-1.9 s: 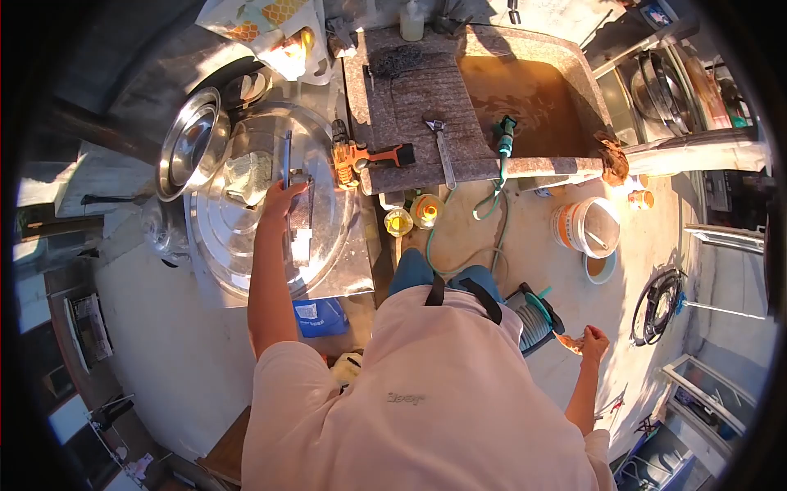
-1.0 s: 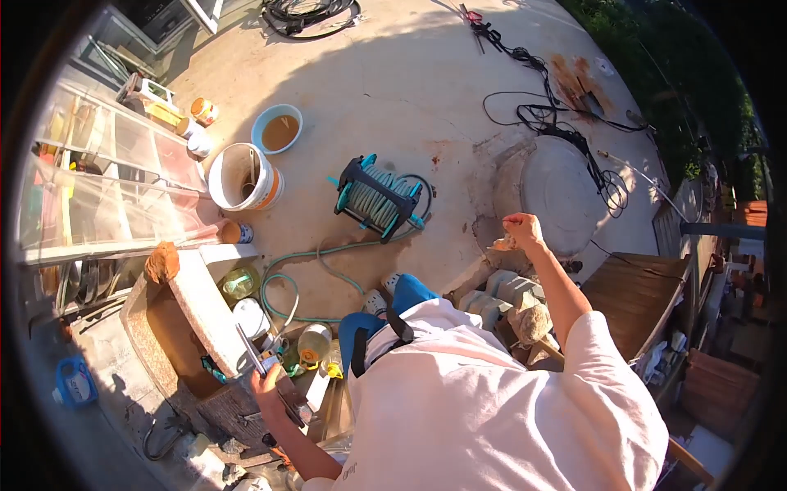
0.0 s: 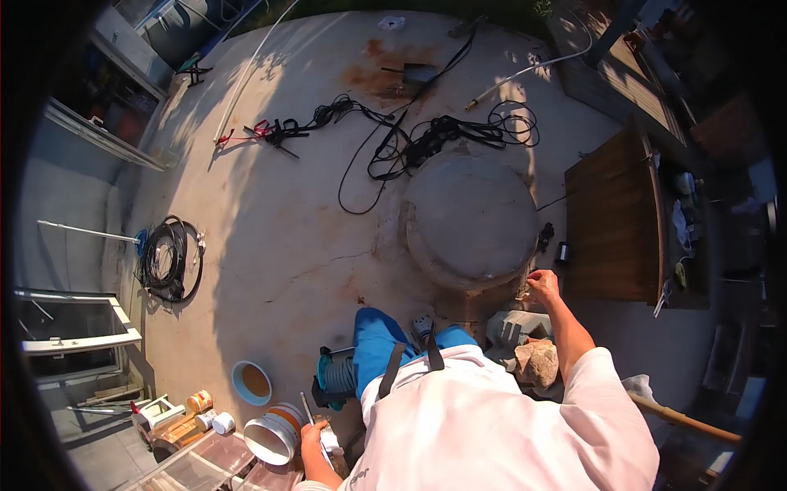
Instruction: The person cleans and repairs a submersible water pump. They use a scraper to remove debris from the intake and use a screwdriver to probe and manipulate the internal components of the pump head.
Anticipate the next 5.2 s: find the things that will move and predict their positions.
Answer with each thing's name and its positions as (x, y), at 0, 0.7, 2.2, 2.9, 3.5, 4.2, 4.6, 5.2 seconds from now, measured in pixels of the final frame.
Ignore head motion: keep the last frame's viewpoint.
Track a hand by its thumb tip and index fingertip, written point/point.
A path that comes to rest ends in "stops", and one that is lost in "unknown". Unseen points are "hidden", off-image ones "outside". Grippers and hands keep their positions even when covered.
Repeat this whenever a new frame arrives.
stained crumpled rag: (524, 295) (495, 310) (498, 139) (548, 65) (539, 48) (532, 65) (534, 60) (536, 44)
metal guard strip and intake screen bundle: (317, 430) (245, 229) (394, 29) (471, 4) (528, 31) (529, 56) stops
left hand: (326, 421)/(324, 421) (254, 226)/(253, 227) (398, 32)/(394, 34) (473, 7)/(468, 6) (528, 33)/(526, 32) (537, 58)/(533, 58) (539, 58)/(534, 58) (535, 43)/(533, 48)
right hand: (528, 280)/(529, 278) (502, 293)/(505, 294) (506, 137)/(508, 139) (551, 65)/(550, 66) (542, 48)/(541, 50) (536, 65)/(539, 69) (536, 60)/(536, 62) (540, 46)/(537, 46)

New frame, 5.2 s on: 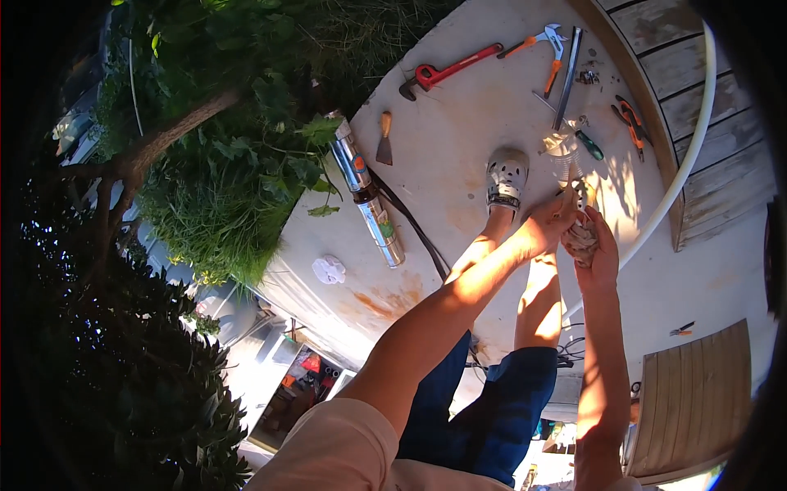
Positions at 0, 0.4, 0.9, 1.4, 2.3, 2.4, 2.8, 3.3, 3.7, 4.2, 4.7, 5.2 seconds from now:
stainless steel submersible pump: (366, 196) (366, 196) (366, 196) (366, 196) (373, 190) (380, 185) (380, 189) stops
stained crumpled rag: (580, 236) (512, 279) (485, 316) (450, 297) (362, 190) (352, 181) (355, 183) (356, 181) (364, 192) (353, 174) (351, 178) (355, 182)
left hand: (574, 211)/(574, 198) (503, 257)/(513, 241) (473, 304)/(470, 287) (443, 286)/(446, 271) (393, 209)/(365, 207) (401, 212)/(370, 205) (399, 214)/(372, 210) (393, 216)/(378, 213) stops
right hand: (598, 218)/(585, 206) (517, 276)/(510, 256) (480, 302)/(476, 291) (451, 306)/(443, 280) (370, 188)/(360, 182) (365, 179)/(352, 176) (365, 177)/(356, 180) (369, 178)/(357, 179) (368, 184)/(365, 186) (359, 167)/(352, 170) (360, 170)/(352, 172) (377, 178)/(362, 181)

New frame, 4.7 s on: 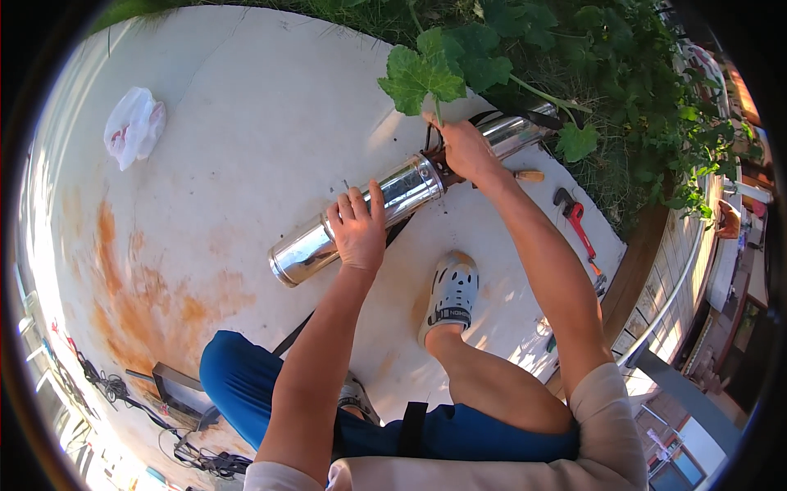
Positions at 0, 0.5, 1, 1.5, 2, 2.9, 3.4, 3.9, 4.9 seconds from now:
stainless steel submersible pump: (416, 182) (423, 181) (412, 173) (407, 157) (397, 148) (409, 150) (408, 155) (410, 154) (415, 151)
stained crumpled rag: (434, 122) (463, 142) (459, 125) (457, 154) (446, 152) (458, 157) (403, 221) (425, 219) (425, 219)
wooden-handled scraper: (523, 176) (523, 176) (523, 176) (523, 176) (523, 176) (523, 176) (523, 176) (505, 178) (471, 187)
left hand: (373, 209)/(375, 182) (378, 209)/(378, 182) (372, 218)/(368, 168) (367, 211)/(359, 156) (358, 198)/(353, 152) (366, 199)/(359, 153) (366, 203)/(357, 152) stops
right hand: (458, 138)/(438, 120) (480, 180)/(473, 156) (452, 165)/(449, 142) (462, 156)/(468, 148) (444, 146)/(437, 148) (448, 151)/(446, 157) (406, 224)/(416, 222) (521, 189)/(519, 180) (471, 196)/(475, 219)

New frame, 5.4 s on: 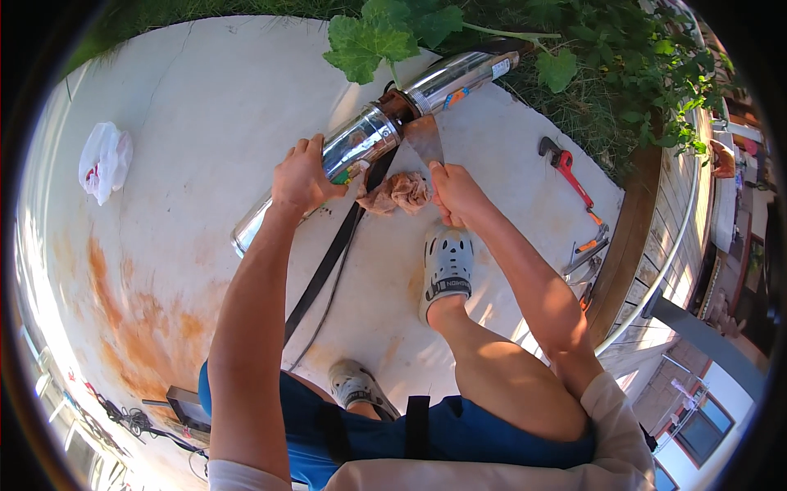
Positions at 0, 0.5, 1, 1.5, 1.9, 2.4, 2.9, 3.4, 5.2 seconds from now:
wooden-handled scraper: (430, 150) (430, 158) (431, 146) (419, 132) (427, 148) (430, 143) (425, 143) hidden (462, 198)
left hand: (340, 189)/(322, 139) (341, 190)/(321, 138) (341, 188)/(320, 137) (340, 189)/(319, 137) (341, 188)/(321, 138) (341, 188)/(322, 139) (342, 189)/(324, 142) (338, 189)/(321, 138) (357, 176)/(344, 145)
right hand: (433, 163)/(434, 190) (430, 168)/(432, 191) (437, 168)/(440, 186) (433, 160)/(441, 172) (441, 172)/(449, 182) (444, 164)/(446, 184) (447, 163)/(455, 174) (441, 166)/(443, 163) (479, 120)/(487, 85)

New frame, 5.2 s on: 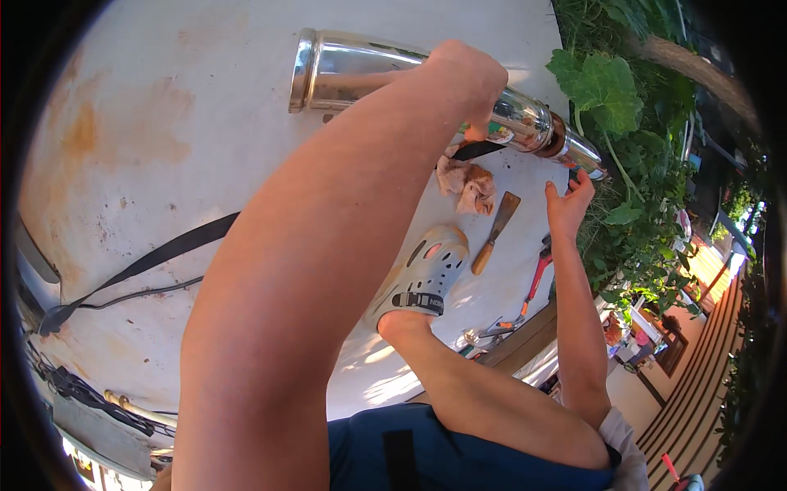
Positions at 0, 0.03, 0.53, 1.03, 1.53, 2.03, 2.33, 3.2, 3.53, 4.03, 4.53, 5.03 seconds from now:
stainless steel submersible pump: (514, 120) (516, 120) (519, 112) (512, 119) (514, 118) (513, 113) (512, 119) (505, 115) (508, 110) (503, 106) (508, 109) (497, 109)
wooden-handled scraper: (496, 231) (496, 231) (496, 231) (496, 231) (496, 231) (496, 231) (496, 231) (496, 231) (496, 231) (496, 231) (496, 231) (483, 220)
left hand: (461, 132)/(471, 95) (462, 133)/(472, 95) (476, 115)/(469, 88) (464, 127)/(478, 86) (456, 128)/(476, 83) (463, 124)/(469, 84) (458, 124)/(474, 86) (462, 119)/(474, 80) (468, 119)/(475, 80) (458, 108)/(468, 71) (450, 111)/(462, 73) (445, 121)/(462, 70)
right hand: (546, 184)/(574, 171) (548, 181)/(579, 167) (550, 160)/(585, 140) (546, 162)/(581, 139) (548, 161)/(579, 131) (549, 159)/(578, 125) (547, 162)/(576, 129) (547, 160)/(576, 126) (552, 157)/(578, 122) (552, 153)/(571, 113) (537, 160)/(574, 138) (456, 249)/(490, 239)

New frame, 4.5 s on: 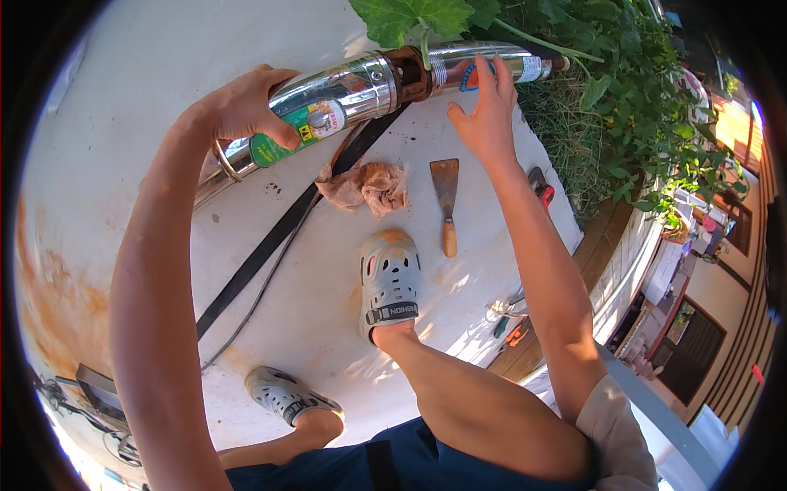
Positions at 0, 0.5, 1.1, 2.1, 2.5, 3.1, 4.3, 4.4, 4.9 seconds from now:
stainless steel submersible pump: (363, 88) (357, 94) (345, 98) (351, 93) (349, 91) (355, 97) (371, 126) (361, 123) (367, 121)
wooden-handled scraper: (446, 205) (441, 196) (433, 192) (433, 188) (438, 192) (439, 193) (482, 192) (487, 166) (486, 228)
left hand: (291, 147)/(301, 89) (293, 157)/(299, 87) (284, 162)/(287, 87) (286, 159)/(290, 87) (280, 152)/(291, 89) (287, 161)/(288, 83) (283, 169)/(317, 104) (274, 167)/(309, 103) (280, 158)/(317, 96)
right hand: (452, 107)/(476, 59) (434, 234)/(468, 207) (423, 237)/(458, 208) (423, 234)/(458, 205) (425, 238)/(461, 210) (432, 237)/(461, 209) (487, 221)/(487, 206) (495, 195)/(490, 177) (467, 249)/(472, 244)

